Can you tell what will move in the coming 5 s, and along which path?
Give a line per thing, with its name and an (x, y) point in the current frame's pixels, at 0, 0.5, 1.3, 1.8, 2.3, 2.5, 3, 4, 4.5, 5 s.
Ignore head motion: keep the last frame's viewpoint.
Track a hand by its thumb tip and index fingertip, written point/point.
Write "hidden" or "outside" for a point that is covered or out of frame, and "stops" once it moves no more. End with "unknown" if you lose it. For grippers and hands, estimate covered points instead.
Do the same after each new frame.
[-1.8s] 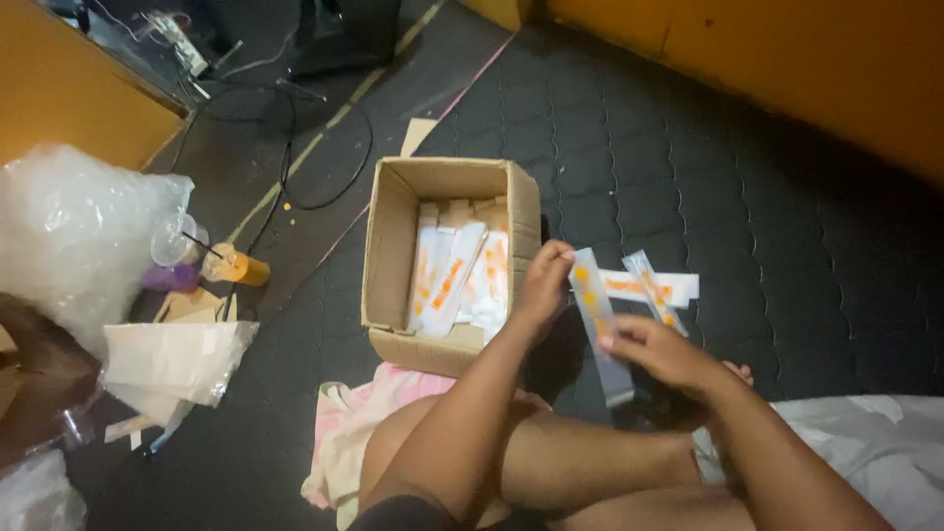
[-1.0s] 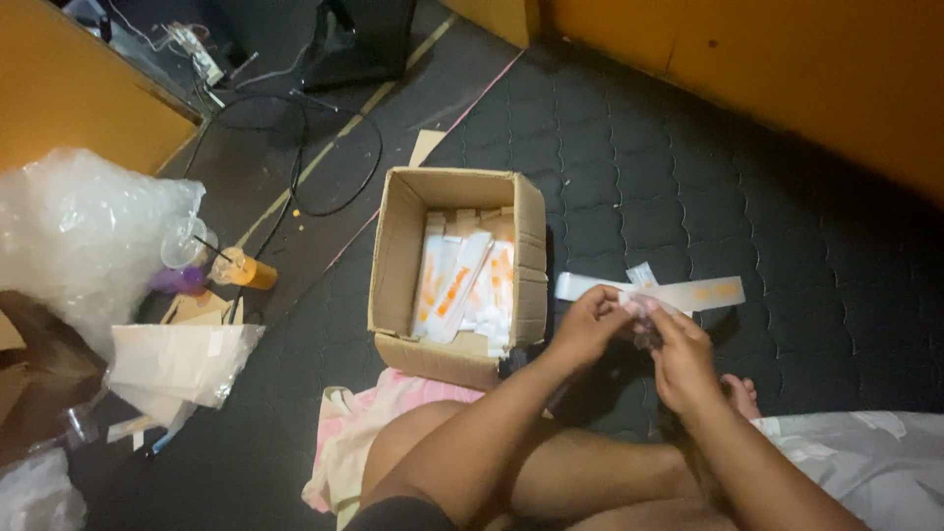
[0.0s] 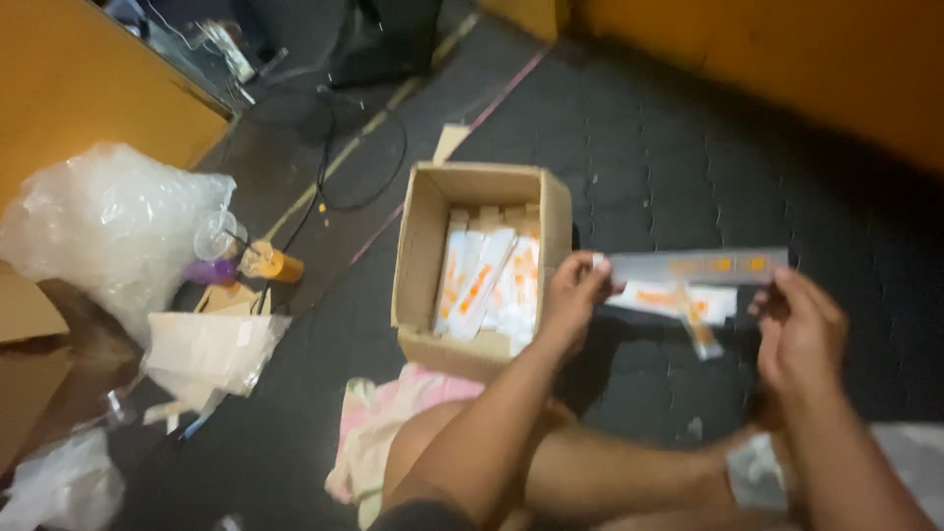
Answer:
long translucent plastic sleeve with orange print: (693, 267) (650, 328) (653, 325) (627, 324) (681, 292) (749, 296) (723, 282) (714, 267) (693, 280) (662, 340)
left hand: (605, 262)/(602, 265) (656, 314)/(664, 300) (644, 290)/(643, 287) (606, 256)/(609, 260) (625, 272)/(635, 271) (674, 320)/(670, 305) (648, 293)/(645, 282) (618, 269)/(619, 269) (612, 267)/(615, 266) (655, 309)/(652, 302)
right hand: (775, 276)/(776, 272) (683, 312)/(674, 304) (664, 315)/(662, 324) (631, 384)/(630, 393) (668, 312)/(663, 307) (688, 305)/(688, 309) (707, 293)/(711, 296) (788, 275)/(797, 286) (769, 281)/(811, 273) (669, 305)/(659, 327)

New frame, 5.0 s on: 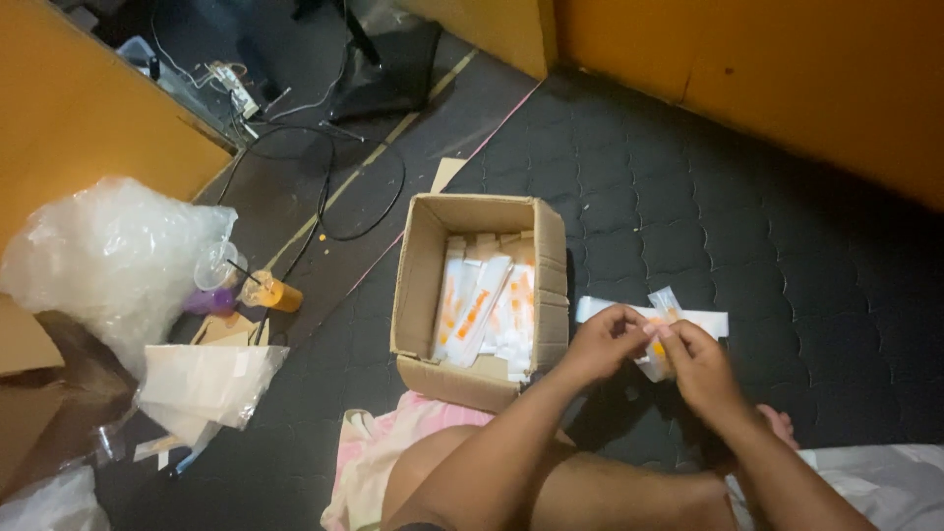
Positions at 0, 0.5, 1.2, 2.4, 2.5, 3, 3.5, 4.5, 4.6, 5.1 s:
long translucent plastic sleeve with orange print: (658, 360) (623, 356) (623, 356) (697, 337) (693, 333) (684, 312) (671, 292) (653, 347) (641, 341) (615, 329)
left hand: (650, 329)/(647, 323) (597, 279)/(598, 287) (597, 277)/(604, 283) (616, 341)/(613, 333) (613, 335)/(611, 329) (608, 310)/(606, 311) (597, 289)/(596, 290) (640, 319)/(640, 315) (624, 302)/(624, 302) (597, 275)/(599, 278)
right hand: (664, 325)/(655, 347) (630, 392)/(642, 405) (629, 410)/(631, 422) (778, 345)/(778, 347) (773, 341)/(771, 348) (771, 321)/(764, 318) (761, 306)/(759, 300) (652, 354)/(652, 361) (646, 363)/(646, 374) (632, 405)/(631, 404)

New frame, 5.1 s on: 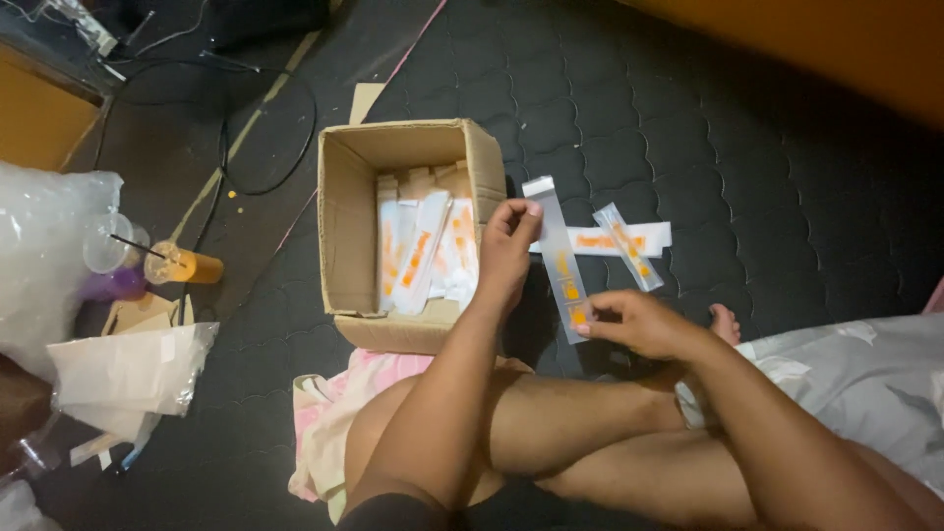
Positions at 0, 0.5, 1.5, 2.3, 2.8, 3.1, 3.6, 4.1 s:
long translucent plastic sleeve with orange print: (559, 260) (560, 264) (654, 222) (633, 212) (625, 213) (614, 224) (609, 287) (578, 290)
left hand: (535, 204)/(538, 207) (540, 206)/(542, 210) (570, 246)/(571, 245) (541, 219)/(543, 219) (534, 217)/(538, 219) (537, 216)/(541, 218) (602, 259)/(604, 260) (544, 217)/(547, 223)
right hand: (582, 332)/(581, 331) (575, 341)/(569, 340) (675, 227)/(672, 235) (685, 222)/(681, 227) (683, 225)/(672, 221) (682, 227)/(710, 208) (619, 257)/(613, 266) (578, 324)/(576, 327)

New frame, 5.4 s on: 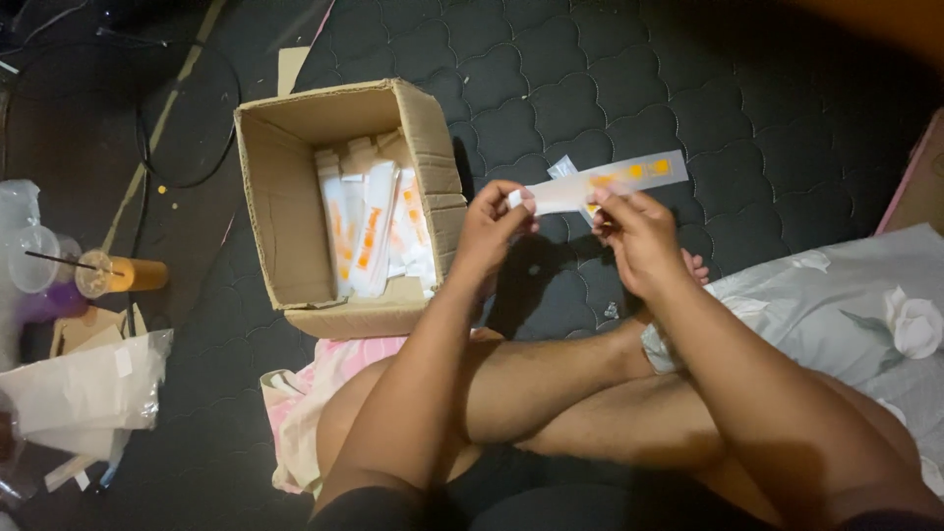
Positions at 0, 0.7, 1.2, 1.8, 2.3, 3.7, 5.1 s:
long translucent plastic sleeve with orange print: (599, 183) (574, 167) (570, 166) (540, 185) (562, 239) (541, 234) (573, 159)
left hand: (531, 202)/(526, 193) (502, 188)/(501, 183) (496, 184)/(492, 176) (500, 187)/(497, 178) (556, 228)/(558, 200) (491, 169)/(513, 169) (480, 178)/(487, 183)
right hand: (597, 188)/(600, 194) (667, 160)/(658, 151) (660, 162)/(653, 152) (625, 176)/(635, 150) (565, 227)/(565, 230) (521, 291)/(526, 289) (640, 166)/(644, 181)

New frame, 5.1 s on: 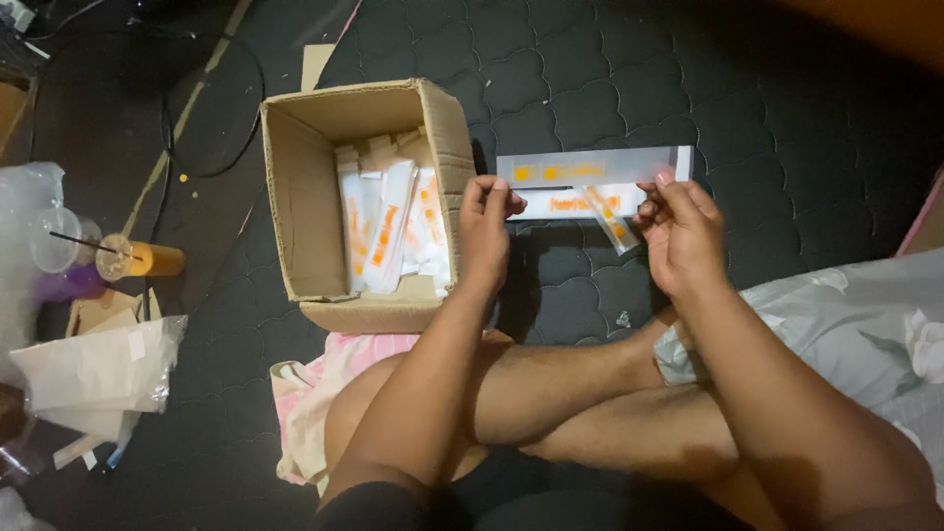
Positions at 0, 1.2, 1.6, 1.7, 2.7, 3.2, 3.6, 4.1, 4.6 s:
long translucent plastic sleeve with orange print: (593, 167) (575, 262) (549, 250) (545, 251) (538, 253) (632, 199) (612, 175) (604, 167) (589, 160)
left hand: (499, 182)/(506, 187) (568, 229)/(572, 233) (524, 188)/(529, 196) (517, 184)/(521, 192) (505, 174)/(515, 181) (578, 221)/(573, 205) (535, 196)/(531, 187) (521, 185)/(521, 178) (524, 190)/(519, 178)
right hand: (660, 177)/(663, 192) (589, 222)/(577, 237) (561, 256)/(557, 257) (556, 266)/(553, 265) (545, 311)/(538, 308) (596, 213)/(595, 208) (658, 177)/(657, 173) (695, 163)/(694, 155) (674, 172)/(673, 173)

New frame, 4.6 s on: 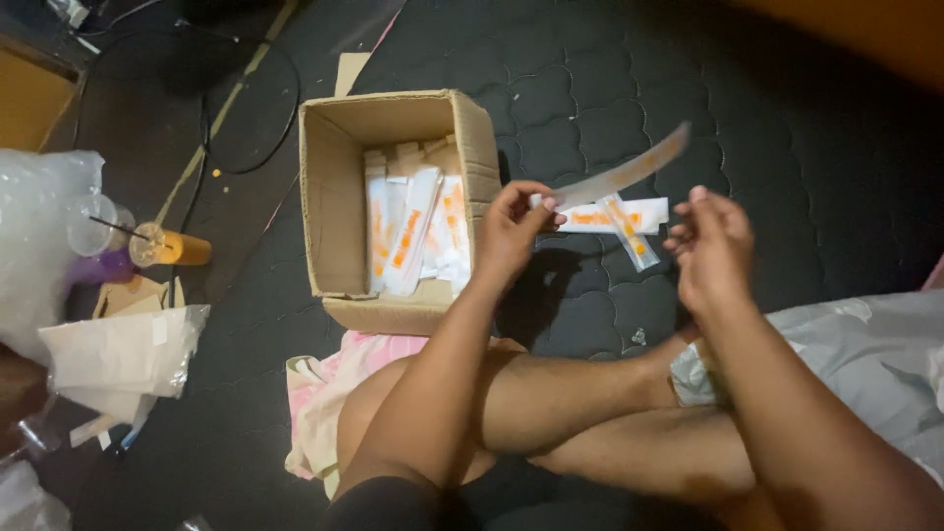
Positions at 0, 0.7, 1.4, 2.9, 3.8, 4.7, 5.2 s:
long translucent plastic sleeve with orange print: (617, 176) (661, 221) (624, 191) (574, 267) (556, 251) (645, 221) (646, 210)
left hand: (550, 201)/(546, 188) (603, 238)/(596, 225) (547, 207)/(545, 206) (564, 214)/(565, 209) (535, 191)/(538, 198) (605, 243)/(607, 245) (565, 231)/(569, 231)
right hand: (700, 193)/(699, 193) (620, 226)/(627, 228) (695, 199)/(700, 192) (583, 279)/(584, 284) (576, 320)/(571, 324) (615, 240)/(609, 228) (648, 220)/(654, 220)

